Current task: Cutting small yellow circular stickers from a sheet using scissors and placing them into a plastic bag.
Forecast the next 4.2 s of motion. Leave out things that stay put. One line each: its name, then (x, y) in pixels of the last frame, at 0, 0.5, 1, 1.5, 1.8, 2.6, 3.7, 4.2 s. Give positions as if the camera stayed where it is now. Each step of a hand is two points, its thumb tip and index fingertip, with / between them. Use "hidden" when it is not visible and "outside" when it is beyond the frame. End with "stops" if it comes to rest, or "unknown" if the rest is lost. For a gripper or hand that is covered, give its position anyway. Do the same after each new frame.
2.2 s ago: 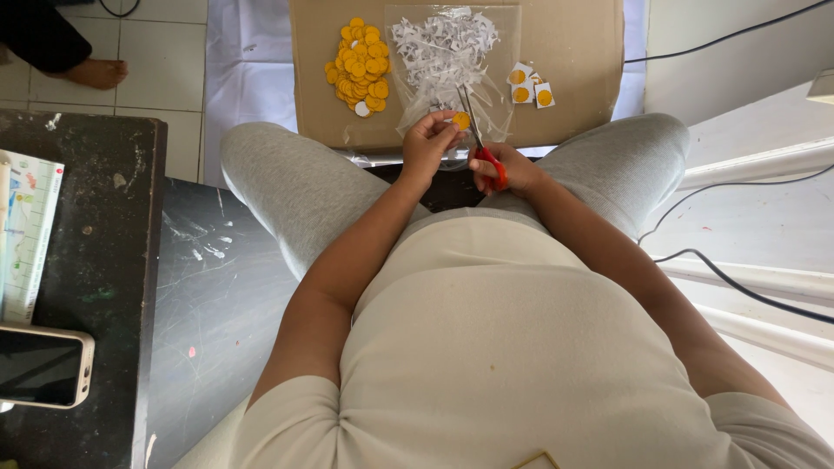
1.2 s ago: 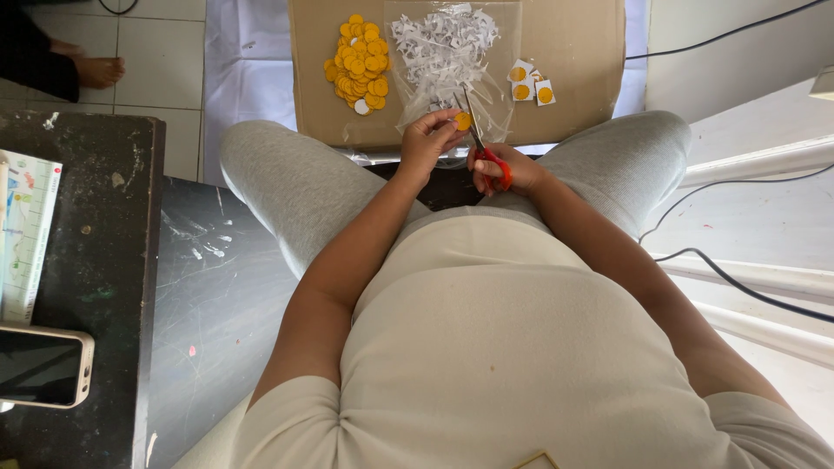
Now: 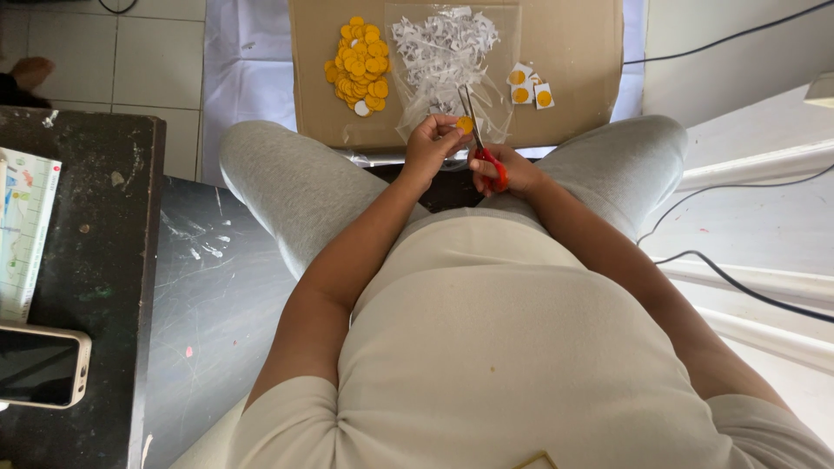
red-handled scissors: (482, 147) (476, 148) (488, 152) (483, 155) (487, 157) (482, 169) stops
yellow round sticker on white backing: (465, 124) (462, 128) (476, 131) (473, 132) (473, 138) (465, 151) stops
left hand: (459, 131)/(456, 120) (463, 129)/(456, 125) (476, 130)/(449, 108) (475, 133)/(470, 127) (472, 138)/(468, 133) (464, 150)/(458, 145) stops
right hand: (470, 161)/(469, 166) (466, 162)/(469, 169) (471, 164)/(476, 168) (465, 162)/(470, 168) (470, 169)/(473, 174) (464, 181)/(468, 188) stops

